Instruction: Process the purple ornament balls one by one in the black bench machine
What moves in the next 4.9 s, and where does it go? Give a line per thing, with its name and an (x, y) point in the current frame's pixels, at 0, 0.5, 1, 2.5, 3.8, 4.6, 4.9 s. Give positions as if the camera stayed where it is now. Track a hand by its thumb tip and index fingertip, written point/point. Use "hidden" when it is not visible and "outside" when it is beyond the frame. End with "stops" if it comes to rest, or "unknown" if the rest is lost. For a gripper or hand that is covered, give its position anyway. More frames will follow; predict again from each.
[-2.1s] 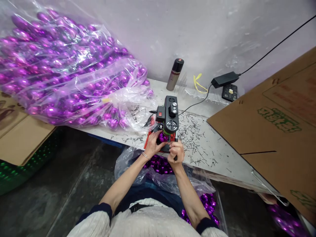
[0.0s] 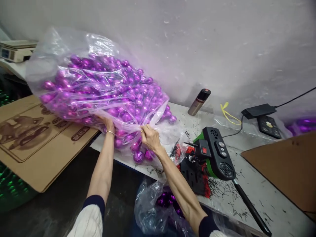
large clear bag of purple balls: (104, 95) (109, 94) (110, 103) (125, 107) stops
black bench machine lever: (253, 209) (253, 209) (253, 209) (253, 209) (255, 215) (232, 213) (228, 212)
purple ornament ball: hidden hidden hidden (180, 181) (193, 172) stops
right hand: (143, 131)/(139, 128) (145, 122)/(141, 116) (126, 148)/(124, 137) (166, 224)/(161, 219) (230, 204)/(244, 196) (226, 201)/(217, 200) (223, 200)/(215, 200)

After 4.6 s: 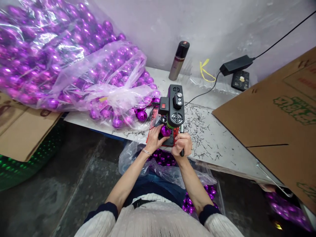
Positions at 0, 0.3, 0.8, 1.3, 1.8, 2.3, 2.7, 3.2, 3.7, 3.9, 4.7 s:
black bench machine lever: (182, 150) (179, 150) (188, 149) (185, 149) (194, 143) (191, 146) (191, 147) (182, 151) (180, 149) (180, 149) (186, 149)
purple ornament ball: (165, 131) (165, 131) (167, 154) hidden hidden hidden hidden hidden hidden hidden hidden
purple ornament ball: (142, 116) (142, 116) (142, 116) (144, 115) (156, 131) (166, 131) (166, 131) (167, 132) (166, 131) (166, 131) hidden
left hand: (169, 136)/(165, 125) (169, 137)/(164, 125) (166, 158)/(166, 144) (145, 118)/(144, 108) (159, 131)/(154, 125) (168, 135)/(162, 125) (168, 136)/(163, 125) (169, 137)/(163, 126) (168, 136)/(162, 126) (168, 135)/(162, 125) (144, 108)/(142, 108)
right hand: (179, 143)/(175, 145) (178, 143)/(173, 145) (185, 136)/(178, 142) (181, 138)/(176, 145) (188, 129)/(182, 139) (186, 133)/(180, 140) (186, 135)/(178, 139) (179, 142)/(174, 143) (178, 142)/(172, 144) (179, 142)/(173, 145) (183, 136)/(177, 143)

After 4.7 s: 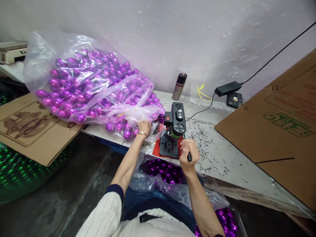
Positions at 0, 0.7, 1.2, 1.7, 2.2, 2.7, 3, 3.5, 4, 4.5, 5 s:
black bench machine lever: (189, 155) (189, 155) (190, 152) (193, 150) (193, 151) (187, 157) (186, 158) (185, 157) (193, 150) (189, 154) (190, 154)
purple ornament ball: hidden (156, 130) (153, 126) (165, 140) (170, 143) (170, 142) (170, 143) (171, 142) (172, 156) hidden hidden
purple ornament ball: hidden hidden hidden (147, 127) (147, 127) (147, 127) (147, 127) (147, 127) (147, 127) (147, 126) (154, 129)
left hand: (152, 122)/(150, 122) (155, 128)/(155, 124) (157, 126)/(154, 122) (166, 142)/(162, 134) (173, 147)/(168, 137) (173, 147)/(168, 137) (173, 147)/(168, 137) (173, 147)/(168, 137) (173, 164)/(171, 149) (146, 122)/(144, 125) (156, 128)/(154, 123)
right hand: (186, 144)/(180, 151) (186, 145)/(181, 151) (187, 142)/(181, 148) (189, 138)/(184, 146) (188, 140)/(183, 145) (183, 149)/(178, 151) (183, 150)/(178, 152) (182, 151)/(177, 152) (189, 140)/(183, 147) (186, 144)/(180, 149) (186, 144)/(181, 149)

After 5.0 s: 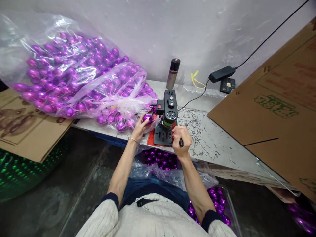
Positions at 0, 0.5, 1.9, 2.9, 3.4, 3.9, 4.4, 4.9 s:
purple ornament ball: (148, 119) (161, 131) (165, 132) (165, 145) hidden hidden hidden hidden
purple ornament ball: hidden hidden hidden hidden hidden (148, 114) (154, 128) (162, 131)
left hand: (150, 119)/(147, 113) (165, 135)/(160, 126) (168, 138)/(164, 127) (167, 154)/(163, 139) (151, 117)/(153, 115) (152, 116)/(148, 113) (157, 130)/(152, 125) (166, 136)/(160, 126)
right hand: (177, 131)/(172, 136) (179, 126)/(174, 132) (175, 138)/(171, 140) (180, 128)/(175, 135) (178, 131)/(173, 137) (177, 131)/(172, 138) (180, 126)/(175, 133) (179, 128)/(174, 134)

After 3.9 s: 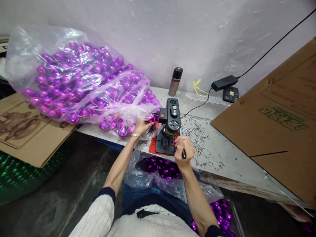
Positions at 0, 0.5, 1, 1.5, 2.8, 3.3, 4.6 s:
purple ornament ball: (151, 120) (156, 136) (164, 139) (166, 140) (167, 140) (167, 139) hidden
purple ornament ball: hidden (158, 118) (158, 118) (158, 118) (158, 118) (158, 118) (153, 124)
left hand: (154, 122)/(151, 120) (160, 138)/(154, 132) (168, 144)/(163, 134) (169, 145)/(165, 134) (170, 145)/(165, 134) (170, 143)/(165, 134) (155, 123)/(153, 121)
right hand: (180, 142)/(175, 148) (184, 137)/(179, 144) (182, 139)/(177, 145) (182, 140)/(177, 145) (177, 148)/(174, 150) (180, 145)/(175, 148) (182, 141)/(176, 147)

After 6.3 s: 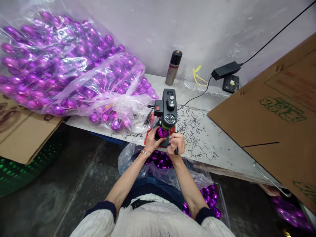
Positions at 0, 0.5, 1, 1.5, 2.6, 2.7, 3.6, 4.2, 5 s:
black bench machine lever: (176, 149) (185, 143) (180, 147) (179, 147) (186, 140) (186, 140) (178, 149) (176, 149) (182, 143)
purple ornament ball: (162, 132) (161, 135) (155, 156) hidden hidden hidden hidden hidden hidden
purple ornament ball: hidden hidden hidden hidden (152, 128) (154, 128) (162, 132) (162, 132) (164, 154)
left hand: (165, 137)/(160, 127) (165, 141)/(160, 129) (154, 135)/(155, 130) unknown
right hand: (173, 141)/(169, 143) (179, 133)/(173, 140) (177, 136)/(171, 142) (176, 137)/(170, 143) (180, 127)/(175, 136) (180, 127)/(175, 136) (175, 138)/(170, 142) (173, 141)/(168, 142) (179, 132)/(173, 139)

